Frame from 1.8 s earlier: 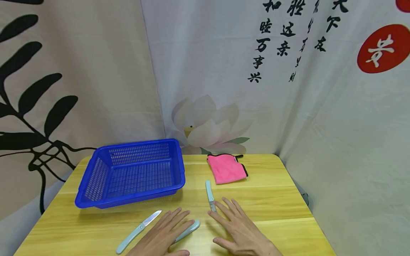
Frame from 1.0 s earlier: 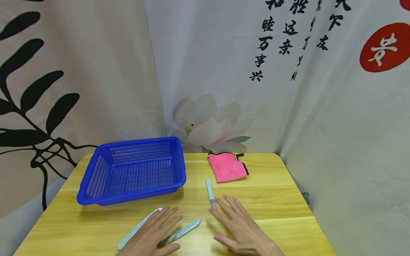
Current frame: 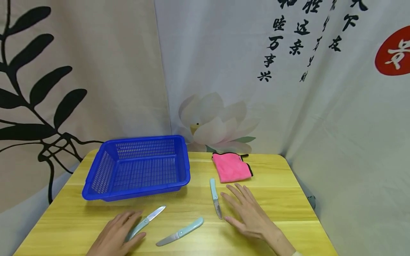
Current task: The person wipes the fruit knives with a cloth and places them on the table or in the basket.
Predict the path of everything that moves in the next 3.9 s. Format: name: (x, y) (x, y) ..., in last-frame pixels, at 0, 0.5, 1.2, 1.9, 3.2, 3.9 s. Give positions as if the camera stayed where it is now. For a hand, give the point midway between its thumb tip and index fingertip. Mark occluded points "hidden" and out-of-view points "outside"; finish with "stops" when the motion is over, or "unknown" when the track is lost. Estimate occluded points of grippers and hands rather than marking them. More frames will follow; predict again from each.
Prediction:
light blue fruit knife: (142, 225) (142, 224) (150, 221) (164, 217) (191, 189) (194, 197)
pink cloth with black trim: (232, 167) (232, 167) (232, 167) (228, 166) (229, 181) (215, 187)
left hand: (142, 223) (141, 229) (145, 225) (161, 220) (189, 193) (195, 198)
right hand: (220, 204) (222, 183) (222, 168) (217, 168) (226, 180) (206, 190)

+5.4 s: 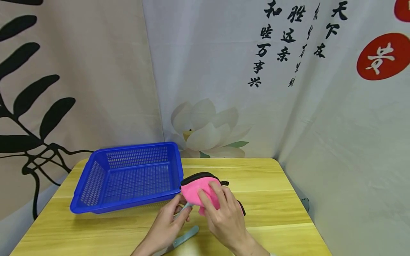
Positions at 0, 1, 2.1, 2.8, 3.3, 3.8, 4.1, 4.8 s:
pink cloth with black trim: (207, 193) (225, 180) (210, 189) (225, 176) (208, 188) (206, 191) (211, 188) (223, 177)
right hand: (199, 196) (217, 182) (201, 193) (219, 178) (198, 193) (195, 196) (203, 191) (214, 179)

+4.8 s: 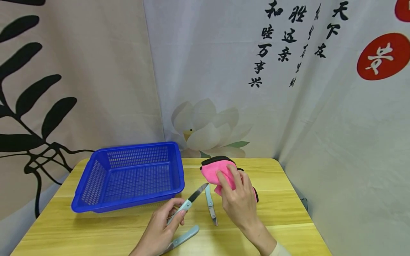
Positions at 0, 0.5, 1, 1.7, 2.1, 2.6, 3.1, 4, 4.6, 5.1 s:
pink cloth with black trim: (224, 176) (207, 192) (210, 188) (216, 182) (226, 178) (215, 188) (207, 193) (214, 184) (226, 178) (209, 189)
right hand: (215, 178) (197, 195) (202, 192) (207, 185) (218, 179) (211, 191) (200, 196) (205, 187) (217, 180) (198, 193)

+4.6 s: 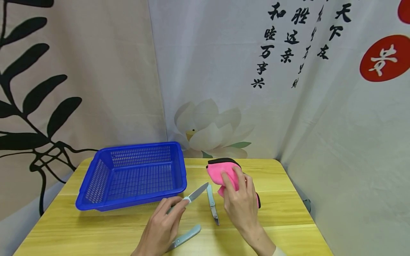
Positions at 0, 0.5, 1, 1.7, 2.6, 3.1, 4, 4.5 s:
pink cloth with black trim: (229, 178) (212, 189) (214, 186) (228, 177) (209, 191) (212, 188) (224, 182) (209, 194)
right hand: (220, 179) (201, 192) (203, 189) (218, 178) (198, 194) (202, 190) (214, 184) (198, 196)

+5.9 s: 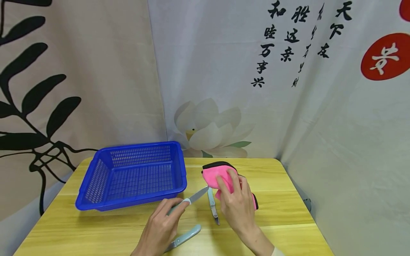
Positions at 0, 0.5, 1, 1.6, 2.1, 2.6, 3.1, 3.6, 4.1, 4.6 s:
light blue fruit knife: (188, 201) (186, 200) (180, 203) (187, 201) (187, 202) (187, 204) (179, 199) (162, 184) (147, 173) (141, 177)
pink cloth with black trim: (225, 181) (219, 185) (208, 193) (213, 189) (218, 187) (221, 183) (228, 186) (229, 190) (231, 203) (234, 205)
left hand: (182, 206) (181, 205) (180, 206) (180, 206) (182, 207) (183, 208) (174, 204) (156, 186) (142, 176) (132, 170)
right hand: (216, 183) (210, 188) (199, 197) (204, 192) (209, 189) (212, 186) (221, 187) (226, 192) (227, 201) (231, 203)

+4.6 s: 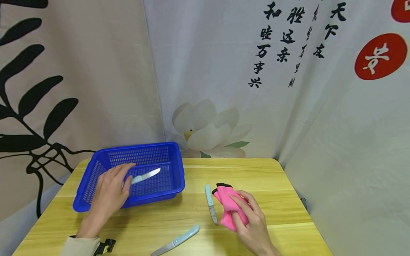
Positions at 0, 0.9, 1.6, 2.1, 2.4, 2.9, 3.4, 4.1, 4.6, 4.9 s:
light blue fruit knife: (177, 241) (177, 241) (177, 241) (177, 241) (194, 233) (194, 236) (189, 225) (183, 217) (186, 213) (189, 211)
left hand: (130, 171) (152, 195) (188, 226) (193, 233) (192, 233) (191, 236) (191, 221) (182, 215) (175, 213) (171, 215)

